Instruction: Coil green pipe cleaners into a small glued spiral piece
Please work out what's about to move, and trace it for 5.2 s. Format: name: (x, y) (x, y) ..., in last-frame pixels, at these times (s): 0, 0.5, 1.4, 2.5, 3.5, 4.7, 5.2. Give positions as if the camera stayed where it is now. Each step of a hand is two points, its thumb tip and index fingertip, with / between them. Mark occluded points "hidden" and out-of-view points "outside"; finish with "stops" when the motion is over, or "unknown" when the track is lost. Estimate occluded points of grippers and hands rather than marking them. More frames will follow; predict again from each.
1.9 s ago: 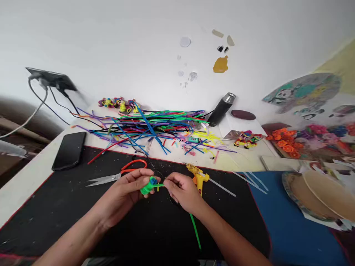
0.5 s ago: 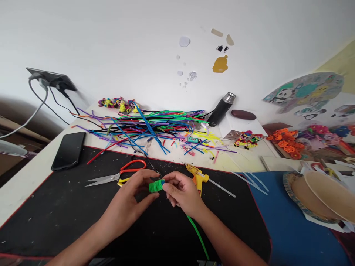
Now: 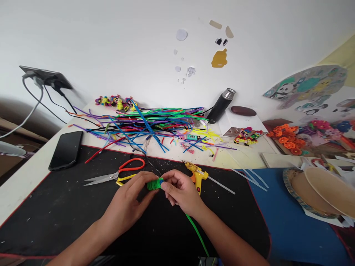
green pipe cleaner coil: (155, 185) (154, 185) (147, 171) (152, 171) (153, 172) (153, 180) (153, 182)
left hand: (156, 189)/(159, 182) (155, 190)/(159, 184) (154, 173)/(151, 168) (155, 171)/(153, 173) (156, 168)/(154, 180) (156, 176)/(153, 187) (155, 178)/(152, 187)
right hand: (160, 182)/(162, 181) (159, 182)/(161, 181) (154, 175)/(158, 184) (155, 174)/(157, 182) (156, 172)/(159, 182) (155, 179)/(158, 177) (156, 180)/(155, 177)

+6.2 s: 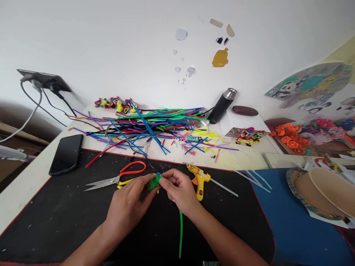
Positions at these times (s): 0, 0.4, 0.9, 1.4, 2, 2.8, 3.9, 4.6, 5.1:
green pipe cleaner coil: (154, 182) (152, 181) (149, 177) (149, 176) (153, 176) (151, 186) (155, 188) (154, 186) (153, 185)
left hand: (155, 185)/(156, 178) (154, 183)/(154, 177) (151, 180)/(149, 173) (155, 175)/(151, 171) (156, 175)/(155, 176) (155, 182)/(155, 190) (158, 187)/(160, 196) (156, 190)/(156, 181) (156, 189)/(157, 183)
right hand: (160, 179)/(162, 181) (158, 178)/(161, 180) (156, 177)/(159, 186) (156, 177)/(158, 186) (157, 176)/(160, 186) (153, 186)/(159, 182) (158, 185)/(161, 184) stops

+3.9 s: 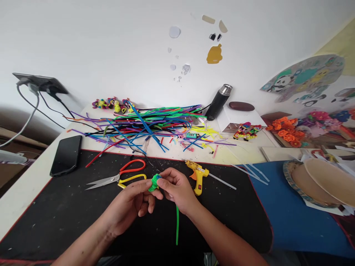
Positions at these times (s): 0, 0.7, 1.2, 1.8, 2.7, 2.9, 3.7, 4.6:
green pipe cleaner coil: (154, 183) (153, 181) (152, 181) (147, 176) (150, 181) (150, 184) (148, 188) (147, 183)
left hand: (157, 181)/(160, 191) (156, 186)/(155, 177) (155, 185)/(156, 179) (152, 178)/(148, 173) (154, 180)/(153, 184) (153, 181)/(152, 188) (152, 182)/(151, 194) (154, 185)/(152, 179)

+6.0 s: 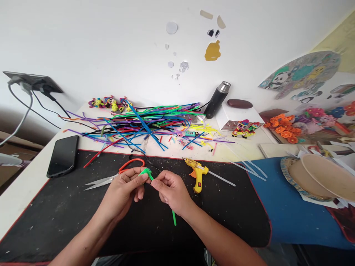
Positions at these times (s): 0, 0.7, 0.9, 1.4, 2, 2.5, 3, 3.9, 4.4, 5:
green pipe cleaner coil: (146, 174) (146, 180) (147, 182) (147, 187) (150, 186) (150, 185) (145, 182) (148, 179) stops
left hand: (152, 174)/(149, 173) (151, 178)/(148, 184) (152, 180)/(149, 189) (152, 182)/(152, 192) (156, 182)/(156, 195) (155, 192)/(149, 177) (148, 186)/(148, 176) (152, 179)/(152, 179) (149, 178)/(152, 179) (149, 178)/(153, 181)

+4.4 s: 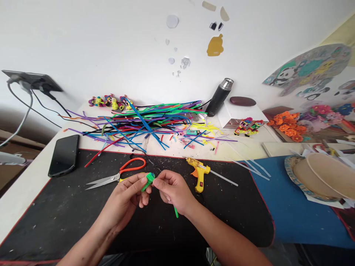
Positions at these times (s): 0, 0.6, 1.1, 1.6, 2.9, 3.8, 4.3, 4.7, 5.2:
left hand: (150, 178)/(153, 179) (150, 178)/(154, 181) (153, 180)/(154, 191) (151, 182)/(154, 195) (155, 182)/(155, 177) (151, 179)/(150, 174) stops
right hand: (153, 180)/(158, 186) (154, 178)/(159, 186) (155, 179)/(160, 182) (154, 183)/(151, 178) (154, 178)/(156, 179) (156, 177)/(160, 184) (154, 177)/(158, 184) stops

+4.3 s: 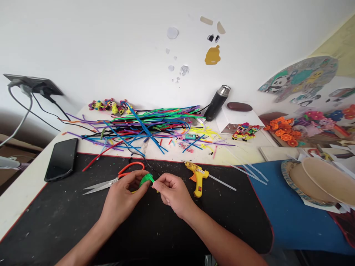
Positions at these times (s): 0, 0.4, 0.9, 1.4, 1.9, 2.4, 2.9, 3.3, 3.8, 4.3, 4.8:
green pipe cleaner coil: (147, 180) (147, 180) (147, 179) (147, 181) (148, 183) (149, 190) (151, 189) (154, 188) (153, 189) (152, 186) (146, 178)
left hand: (150, 181)/(148, 174) (149, 183)/(148, 175) (150, 182)/(147, 176) (150, 183)/(147, 179) (152, 185)/(148, 180) (151, 188)/(153, 185) (153, 186)/(158, 184) (158, 189)/(160, 185) (153, 189)/(157, 181) (154, 188)/(153, 182) (147, 180)/(145, 175)

